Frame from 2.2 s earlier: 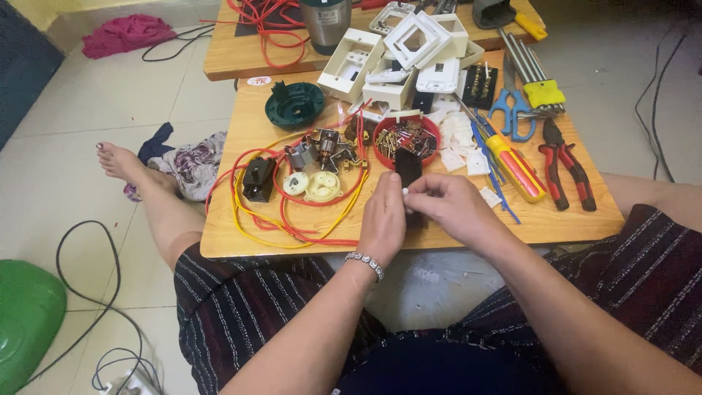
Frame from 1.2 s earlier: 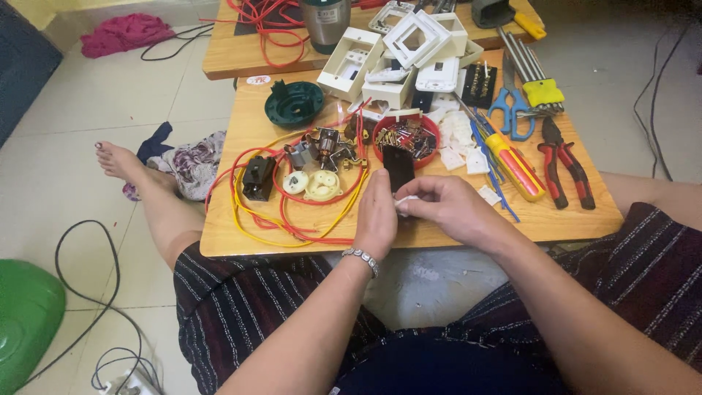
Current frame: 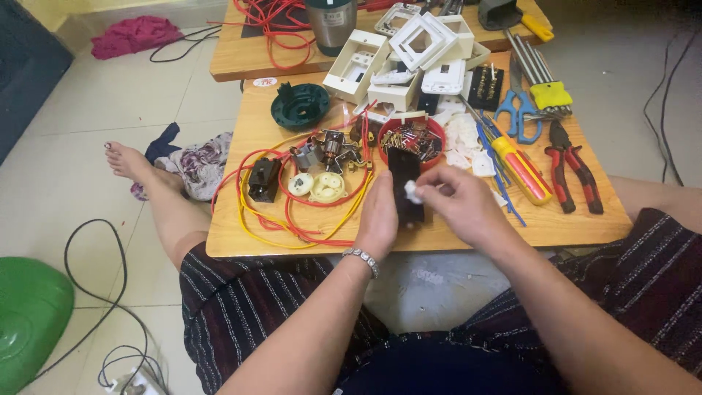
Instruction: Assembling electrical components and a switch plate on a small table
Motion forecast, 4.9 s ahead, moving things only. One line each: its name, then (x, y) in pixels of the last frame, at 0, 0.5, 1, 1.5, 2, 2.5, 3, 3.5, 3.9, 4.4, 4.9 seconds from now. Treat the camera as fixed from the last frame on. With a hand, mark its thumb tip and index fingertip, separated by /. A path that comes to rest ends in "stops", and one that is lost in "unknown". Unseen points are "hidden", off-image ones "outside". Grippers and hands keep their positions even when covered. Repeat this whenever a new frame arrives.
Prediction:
black switch base with metal contacts: (406, 187) (406, 187) (401, 184) (408, 187) (419, 193) (418, 192) (403, 185) (409, 186) (408, 187) (407, 186) (402, 182)
small white cleaning wipe: (414, 191) (415, 183) (442, 164) (425, 184) (430, 186) (428, 187) (423, 192) (428, 210) (424, 191) (424, 197) (445, 178)
left hand: (386, 170)/(399, 175) (392, 167)/(396, 170) (376, 172)/(399, 181) (397, 168)/(402, 176) (418, 183)/(419, 184) (416, 183)/(418, 185) (393, 167)/(396, 172) (407, 175)/(404, 176) (402, 171)/(404, 177) (403, 173)/(404, 176) (385, 174)/(394, 174)
right hand: (420, 198)/(417, 189) (419, 188)/(417, 174) (440, 173)/(440, 163) (423, 193)/(424, 180) (433, 194)/(437, 192) (434, 195)/(438, 194) (424, 193)/(427, 191) (431, 211)/(433, 209) (422, 202)/(420, 190) (423, 209)/(421, 197) (444, 179)/(445, 173)

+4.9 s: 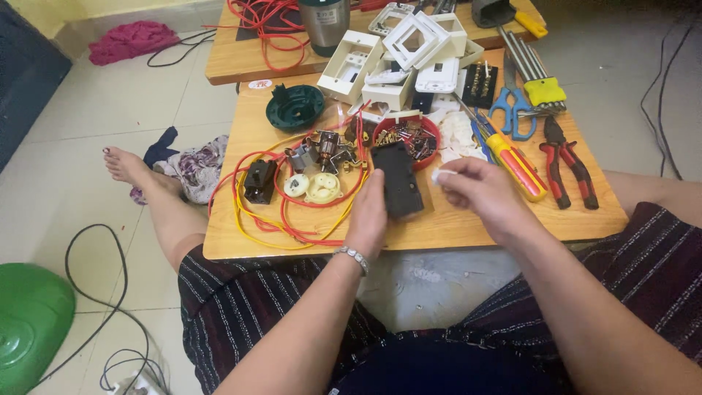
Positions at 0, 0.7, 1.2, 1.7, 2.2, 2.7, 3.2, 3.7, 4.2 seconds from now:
black switch base with metal contacts: (398, 181) (401, 193) (384, 174) (395, 189) (392, 191) (410, 188) (415, 180) (418, 181) (411, 178)
small white cleaning wipe: (441, 176) (410, 165) (377, 206) (412, 159) (402, 177) (441, 152) (441, 148) (431, 148) (443, 156)
left hand: (381, 173)/(390, 173) (397, 174)/(396, 164) (375, 169)/(378, 163) (390, 175)/(398, 164) (380, 165)/(400, 176) (426, 194)/(413, 171) (429, 206)/(412, 158) (435, 209)/(416, 160) (420, 209)/(410, 159)
right hand: (439, 177)/(441, 171) (412, 171)/(411, 156) (381, 213)/(379, 200) (415, 168)/(416, 155) (411, 181)/(408, 173) (443, 152)/(446, 142) (433, 154)/(436, 138) (428, 154)/(432, 139) (445, 155)/(444, 146)

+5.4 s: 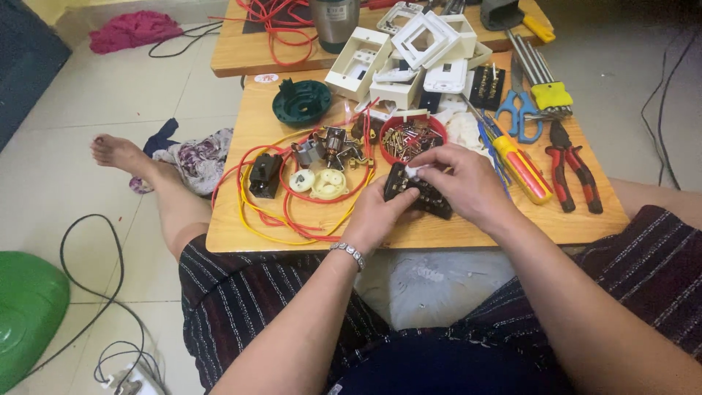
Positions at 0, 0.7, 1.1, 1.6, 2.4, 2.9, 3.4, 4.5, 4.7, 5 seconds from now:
black switch base with metal contacts: (418, 192) (420, 193) (418, 191) (416, 188) (411, 186) (390, 175) (394, 176) (399, 178) (398, 176) (392, 168)
small white cleaning wipe: (415, 172) (442, 180) (458, 169) (455, 182) (450, 177) (431, 187) (431, 182) (395, 196) (410, 196) (433, 179)
left hand: (415, 192)/(410, 186) (416, 194)/(399, 165) (413, 192)/(396, 164) (412, 189)/(396, 162) (405, 184)/(386, 158) (387, 176)/(363, 159) (399, 195)/(371, 158) (376, 163)/(380, 158) (366, 161)/(372, 158) (359, 156)/(362, 152)
right hand: (423, 178)/(415, 166) (448, 188)/(443, 177) (460, 178)/(460, 164) (462, 191)/(456, 181) (449, 186)/(447, 175) (435, 194)/(434, 186) (435, 192)/(438, 182) (398, 204)/(399, 195) (412, 201)/(414, 193) (432, 188)/(434, 178)

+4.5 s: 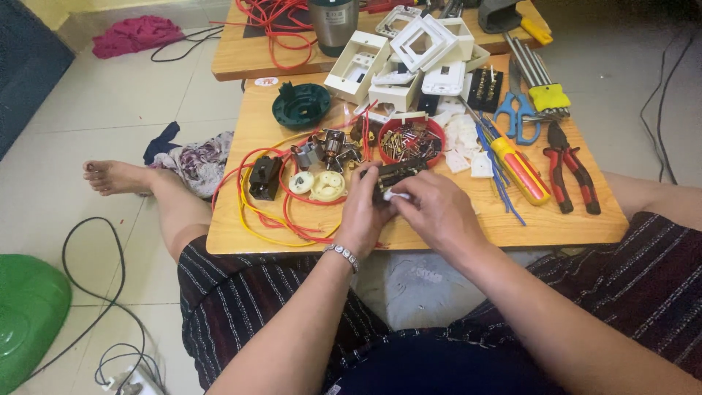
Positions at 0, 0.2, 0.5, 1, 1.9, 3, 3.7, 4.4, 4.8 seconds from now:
black switch base with metal contacts: (397, 178) (396, 176) (390, 167) (338, 132) (350, 130) (334, 149) stops
small white cleaning wipe: (393, 195) (408, 196) (430, 179) (427, 182) (433, 178) hidden hidden hidden hidden
left hand: (374, 163)/(378, 158) (363, 161)/(370, 159) (357, 156)/(360, 152) (352, 138)/(320, 117) (366, 143)/(343, 125) (446, 176)/(454, 158) (436, 159)/(445, 147) (437, 166)/(447, 154) (433, 170)/(442, 157)
right hand: (396, 204)/(396, 195) (410, 200)/(411, 193) (429, 187)/(431, 178) (428, 191)/(429, 183) (436, 187)/(436, 177) (472, 138)/(460, 134) (445, 93)/(459, 101) (435, 98)/(472, 102) (440, 97)/(472, 102)

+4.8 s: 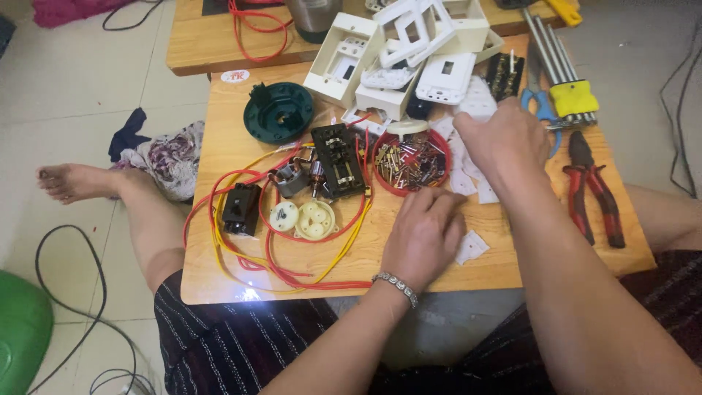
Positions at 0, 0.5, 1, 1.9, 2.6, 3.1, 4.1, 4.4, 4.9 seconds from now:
small white cleaning wipe: hidden hidden (520, 282) (528, 269) (518, 249) (481, 239) (417, 246) (449, 237) (451, 236)
white three-outlet socket strip: (477, 101) (476, 157) (443, 266) (430, 278) (443, 267) (445, 265) (425, 267) (444, 267) (444, 266)
left hand: (454, 218)/(466, 202) (431, 236)/(441, 211) (447, 293)/(401, 212) (442, 301)/(409, 250) (452, 298)/(413, 241) (437, 293)/(411, 247) (438, 288)/(413, 247) (445, 295)/(418, 249) (442, 296)/(412, 235)
right hand: (461, 118)/(499, 120) (476, 186)/(506, 170) (478, 311)/(482, 247) (505, 285)/(495, 261) (484, 262)/(489, 243) (481, 256)/(485, 227) (422, 254)/(421, 244) (453, 245)/(455, 236) (458, 246)/(460, 238)

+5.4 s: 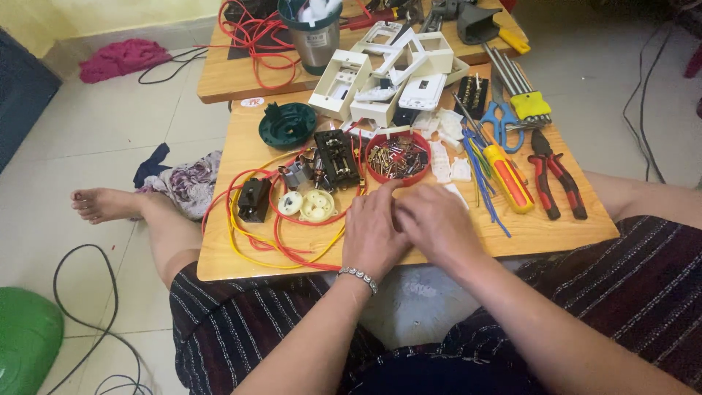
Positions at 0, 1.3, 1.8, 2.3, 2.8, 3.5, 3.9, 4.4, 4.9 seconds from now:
small white cleaning wipe: hidden (406, 223) (455, 183) (441, 187) (419, 193) (439, 178) (453, 180) (452, 173) (443, 179)
white three-outlet socket strip: (439, 192) (425, 202) (430, 206) (426, 206) (424, 209) (427, 206) (422, 200) (419, 199) (419, 195)
left hand: (402, 221)/(401, 183) (416, 229)/(403, 197) (427, 231)/(403, 197) (427, 232)/(404, 197) (428, 231)/(405, 198) (422, 233)/(408, 191) (404, 226)/(404, 187) (401, 215)/(399, 185) (404, 219)/(404, 195)
right hand: (399, 215)/(399, 210) (414, 227)/(409, 222) (462, 193)/(461, 184) (450, 192)/(449, 185) (425, 200)/(425, 193) (443, 186)/(446, 178) (446, 182)/(449, 175) (460, 179)/(449, 169) (456, 183)/(441, 177)

